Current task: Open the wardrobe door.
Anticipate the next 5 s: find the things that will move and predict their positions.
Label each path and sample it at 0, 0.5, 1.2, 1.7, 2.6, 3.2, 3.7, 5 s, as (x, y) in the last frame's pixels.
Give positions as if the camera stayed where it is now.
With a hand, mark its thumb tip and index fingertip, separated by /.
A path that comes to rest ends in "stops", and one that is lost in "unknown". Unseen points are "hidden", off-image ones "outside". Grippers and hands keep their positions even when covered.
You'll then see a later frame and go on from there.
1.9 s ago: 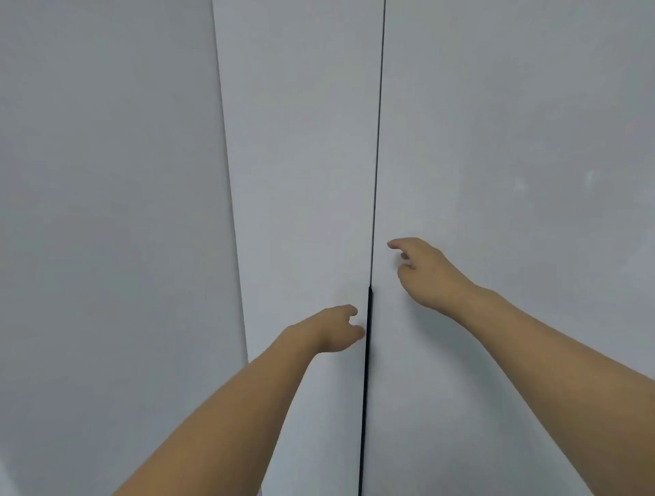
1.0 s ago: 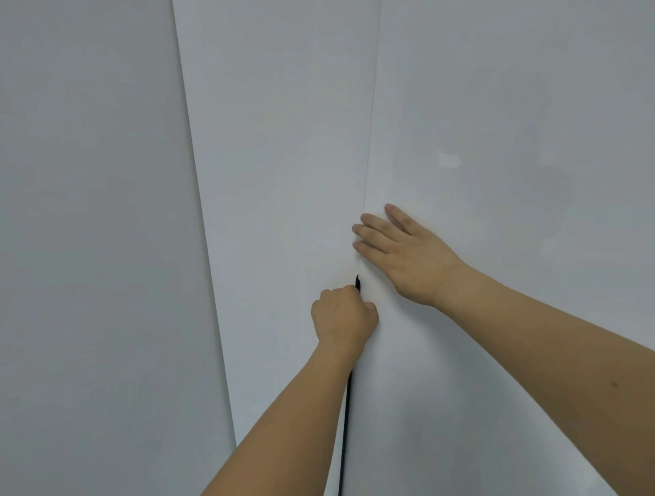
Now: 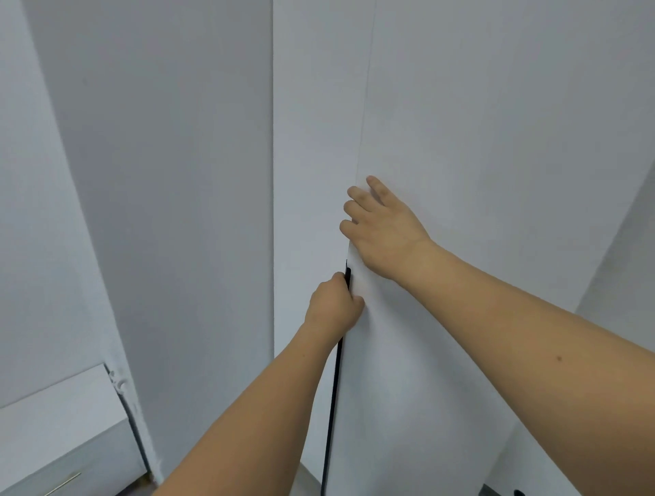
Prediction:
white wardrobe door with black handle: (476, 256) (483, 295) (645, 387) outside (558, 344) hidden hidden hidden
plain white wardrobe door: (310, 235) (310, 235) (310, 235) (310, 235) (310, 235) (310, 235) (331, 201) (232, 209)
left hand: (350, 296)/(346, 295) (376, 368)/(363, 360) outside outside (285, 291)/(309, 264) (338, 247)/(362, 235) (361, 268)/(382, 249) (160, 270)/(188, 261)
right hand: (362, 229)/(355, 220) (410, 279)/(385, 258) outside/(572, 370) outside/(619, 391) (364, 205)/(383, 190) (378, 157)/(387, 157) (383, 156)/(379, 166) (177, 157)/(198, 128)

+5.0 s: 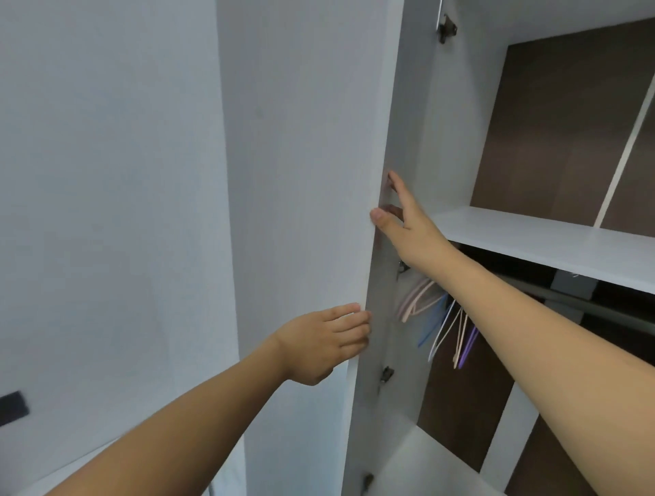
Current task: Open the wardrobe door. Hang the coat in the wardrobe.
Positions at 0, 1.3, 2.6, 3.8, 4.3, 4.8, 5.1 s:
plain white wardrobe door: (387, 261) (350, 261) hidden hidden hidden hidden hidden
left hand: (325, 348)/(348, 331) (296, 313)/(303, 281) unknown
right hand: (372, 207)/(390, 169) (346, 284)/(343, 247) unknown

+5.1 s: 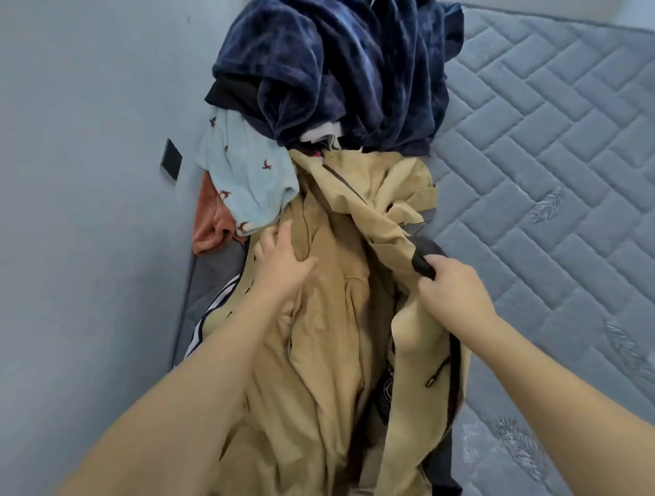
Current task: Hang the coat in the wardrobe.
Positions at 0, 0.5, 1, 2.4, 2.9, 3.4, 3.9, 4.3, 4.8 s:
tan and black coat: (338, 332) (356, 323) (425, 360) hidden hidden hidden hidden hidden hidden
left hand: (315, 258)/(288, 221) (335, 259)/(326, 245) (517, 215)/(518, 232) unknown
right hand: (426, 279)/(419, 277) (511, 274)/(497, 279) outside unknown

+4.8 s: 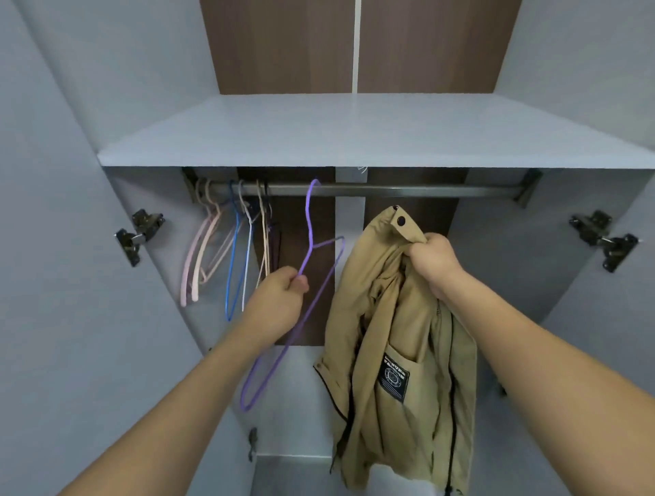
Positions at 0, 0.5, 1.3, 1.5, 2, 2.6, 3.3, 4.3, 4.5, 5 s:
tan and black coat: (399, 353) (450, 393) (461, 436) (467, 448) (475, 436) (390, 419) (423, 444) (378, 402) (339, 364) (316, 315)
purple hanger: (300, 302) (363, 401) (427, 337) (453, 318) (458, 318) (441, 307) (425, 278) (375, 244) (333, 221) (310, 202)
left hand: (301, 275)/(304, 291) (349, 374)/(358, 404) (348, 334)/(375, 341) (421, 452)/(408, 415) (394, 432)/(404, 432) (281, 271)/(287, 288) (337, 227)/(359, 236) (308, 311)/(295, 335) (290, 291)/(281, 312) (301, 252)/(297, 266)
right hand: (406, 245)/(403, 243) (447, 254)/(444, 259) (451, 295)/(447, 285) (477, 282)/(466, 269) (483, 279)/(476, 273) (476, 275)/(461, 281) (468, 316)/(433, 269) (398, 276)/(392, 266) (349, 240)/(352, 248) (329, 220)/(329, 224)

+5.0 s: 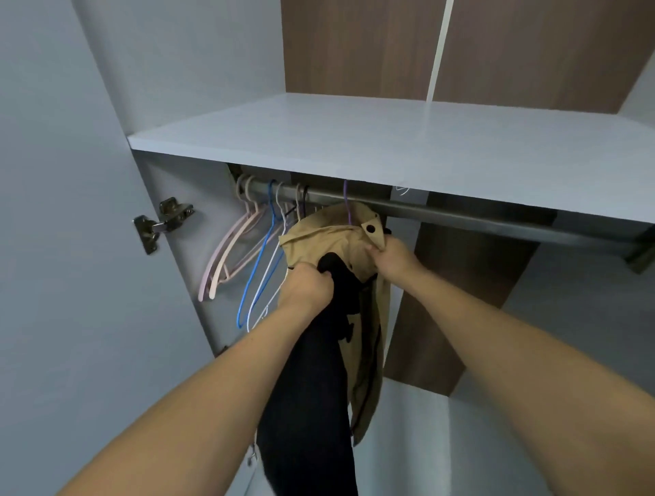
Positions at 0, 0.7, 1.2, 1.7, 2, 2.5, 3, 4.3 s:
tan and black coat: (327, 348) (345, 325) (326, 313) (316, 311) (316, 332) (322, 341) (327, 354) (326, 383)
purple hanger: (349, 217) (354, 237) hidden hidden hidden hidden hidden hidden
left hand: (325, 272)/(318, 286) (319, 292)/(312, 285) (336, 373)/(335, 356) (342, 384)/(338, 396) (357, 394)/(357, 407) (366, 403)/(361, 386) (363, 397)/(365, 384) (345, 436)/(342, 432)
right hand: (366, 242)/(366, 245) (378, 286)/(371, 282) (356, 339)/(358, 342) (365, 369)/(362, 369) (343, 435)/(362, 408) (377, 423)/(372, 427) (373, 433)/(374, 434) (364, 441)/(361, 433)

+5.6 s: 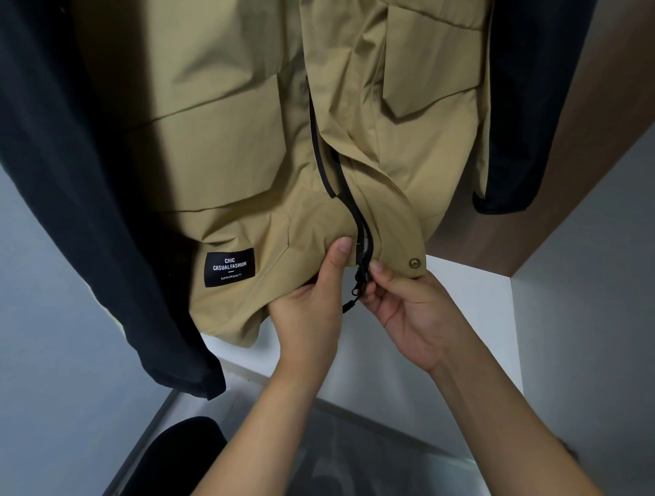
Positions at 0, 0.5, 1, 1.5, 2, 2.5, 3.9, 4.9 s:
tan and black coat: (292, 133) (290, 136) (298, 129) (301, 127) (309, 114) (314, 105) (308, 73) outside
left hand: (340, 242)/(320, 227) (339, 243)/(324, 230) (337, 253)/(327, 237) (347, 262)/(325, 291) (360, 290)/(337, 293) (343, 270)/(344, 265) (372, 217)/(366, 218) (393, 161)/(384, 170)
right hand: (365, 264)/(361, 252) (362, 264)/(358, 249) (361, 268)/(358, 260) (357, 271)/(355, 260) (355, 259)/(359, 259) (364, 259)/(366, 259) (371, 257)/(374, 276) (387, 197)/(395, 202)

